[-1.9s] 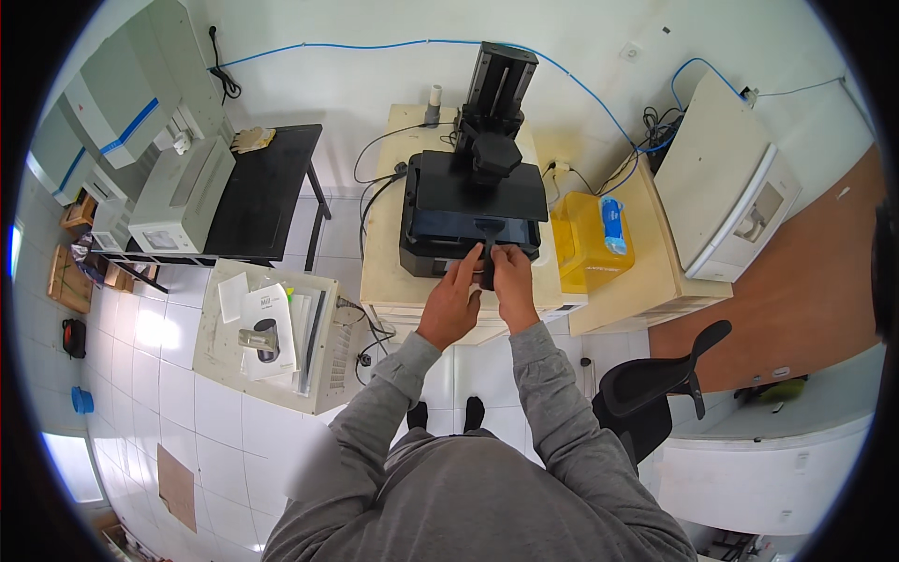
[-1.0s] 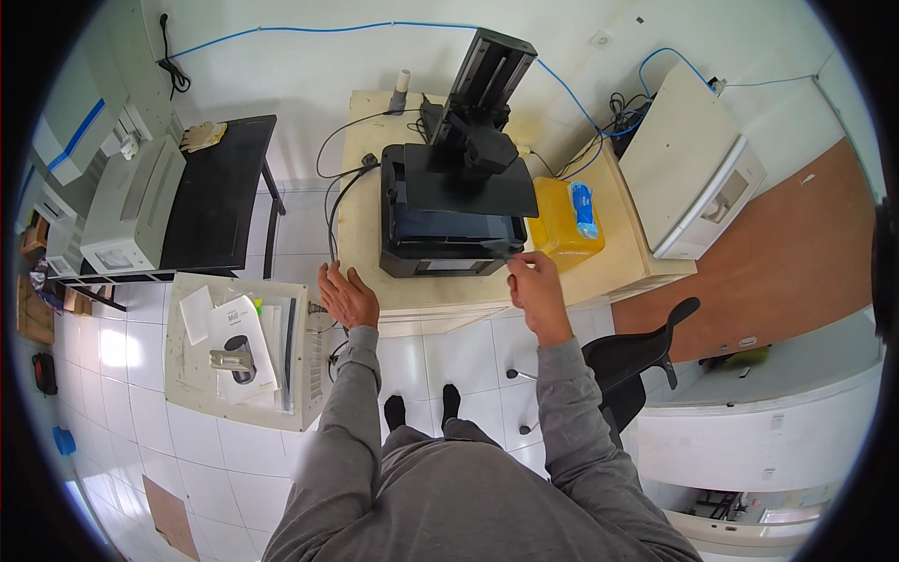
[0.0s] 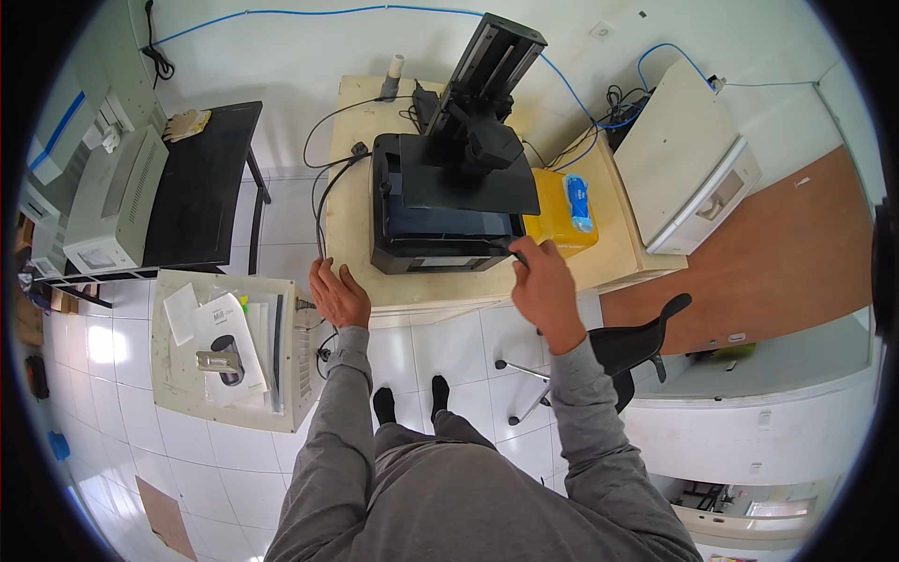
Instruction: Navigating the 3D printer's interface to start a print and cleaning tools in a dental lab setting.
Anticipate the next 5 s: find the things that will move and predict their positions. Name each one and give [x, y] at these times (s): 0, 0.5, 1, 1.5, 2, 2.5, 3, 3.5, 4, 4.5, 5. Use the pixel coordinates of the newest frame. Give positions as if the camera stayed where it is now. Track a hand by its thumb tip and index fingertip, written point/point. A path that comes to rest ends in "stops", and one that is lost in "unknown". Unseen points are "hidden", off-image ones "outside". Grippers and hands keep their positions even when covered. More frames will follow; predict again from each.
black plastic scraper: [511, 251] [502, 249] [482, 246] [515, 251] [553, 275] [510, 247] [513, 245] stops
left hand: [341, 266]/[329, 259] [340, 270]/[330, 261] [342, 269]/[331, 261] [340, 269]/[331, 262] [334, 270]/[324, 260] [337, 262]/[332, 259] [343, 256]/[337, 270] [352, 249]/[344, 263] [356, 251]/[345, 262] [354, 237]/[343, 238] [351, 233]/[340, 232]
right hand: [522, 267]/[519, 245] [519, 259]/[507, 246] [488, 258]/[480, 239] [530, 256]/[520, 248] [557, 289]/[556, 279] [506, 260]/[517, 252] [512, 251]/[526, 238] [466, 275]/[466, 268] [468, 263]/[472, 251] [470, 253]/[474, 243] [470, 252]/[472, 239]

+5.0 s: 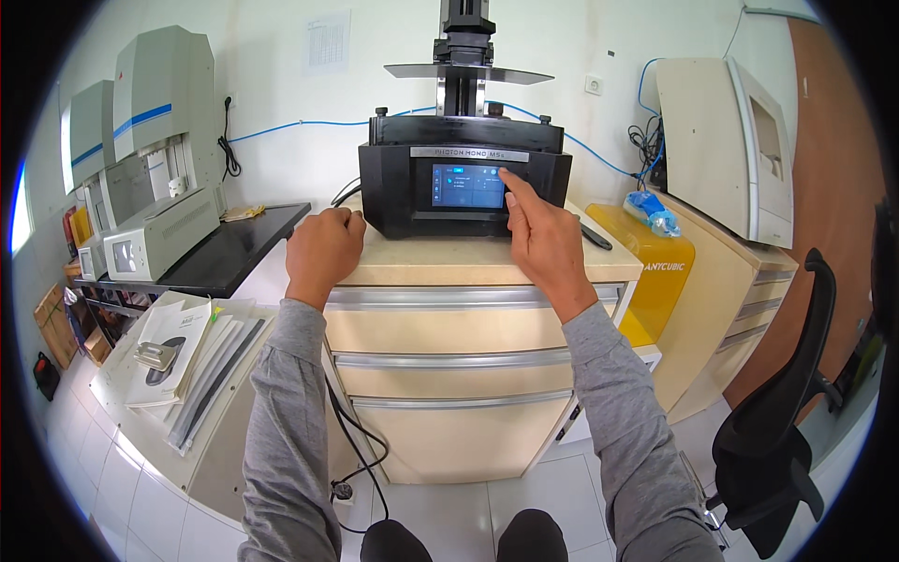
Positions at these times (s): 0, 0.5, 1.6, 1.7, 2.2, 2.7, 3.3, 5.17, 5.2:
right hand: [510, 200]/[504, 176] [506, 202]/[499, 176] [505, 205]/[500, 179] [505, 203]/[500, 175] [557, 185]/[558, 192] [560, 180]/[559, 184] [538, 197]/[527, 182] [522, 204]/[509, 181] [522, 204]/[509, 181]

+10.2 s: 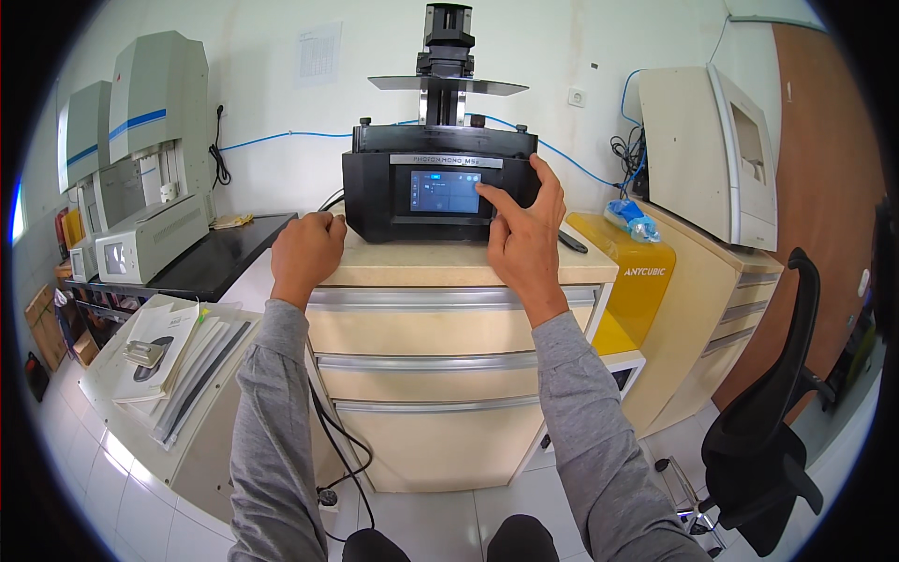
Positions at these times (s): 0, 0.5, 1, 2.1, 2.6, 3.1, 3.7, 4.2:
right hand: [504, 218]/[483, 192] [503, 219]/[485, 191] [500, 218]/[480, 188] [504, 219]/[484, 185] [503, 217]/[484, 184] [503, 216]/[485, 184] [458, 230]/[447, 212] [492, 222]/[481, 210]

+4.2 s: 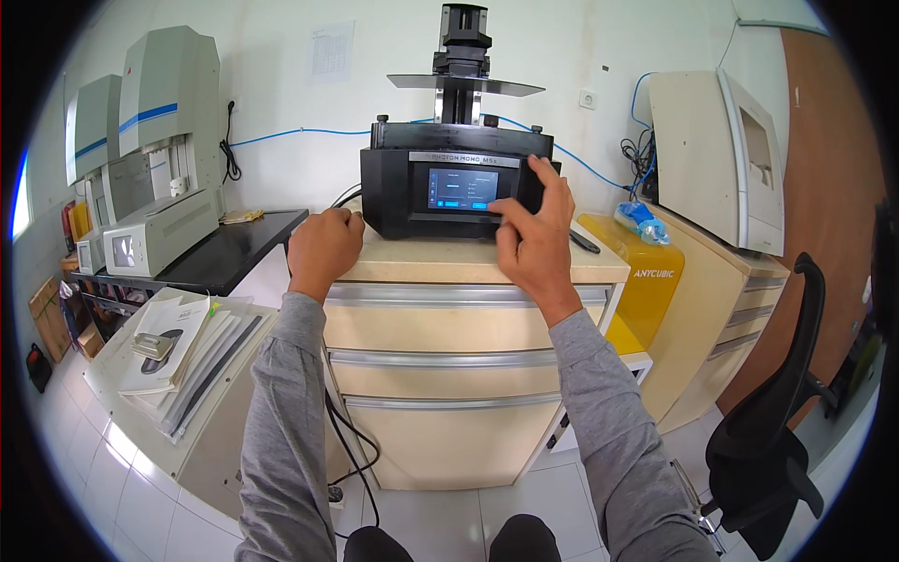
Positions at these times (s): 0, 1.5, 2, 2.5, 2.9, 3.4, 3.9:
right hand: [509, 221]/[499, 210] [504, 224]/[493, 218] [503, 224]/[490, 215] [502, 225]/[485, 213] [505, 225]/[492, 217] [496, 224]/[483, 203] [468, 223]/[453, 202]

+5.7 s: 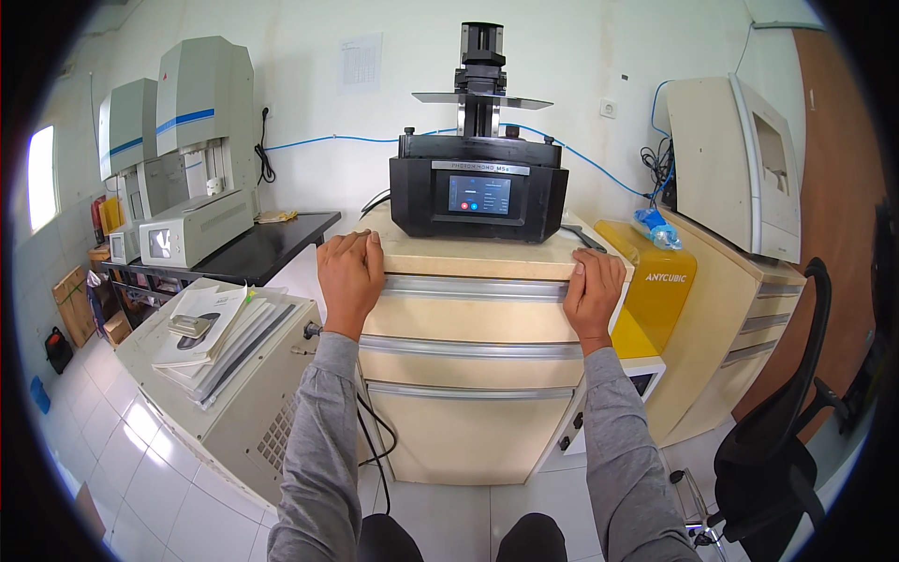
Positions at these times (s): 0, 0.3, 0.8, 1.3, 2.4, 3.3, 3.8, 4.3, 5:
blue tissue pack: [656, 228] [656, 228] [656, 228] [656, 228] [656, 228] [656, 228] [652, 243] [566, 189] [539, 162]
left hand: [374, 238]/[373, 242] [374, 236]/[374, 241] [373, 245]/[375, 244] [368, 267]/[371, 253] [365, 290]/[366, 268] [323, 324]/[319, 320] [337, 311]/[331, 309] [344, 307]/[336, 306] [343, 307]/[336, 305]

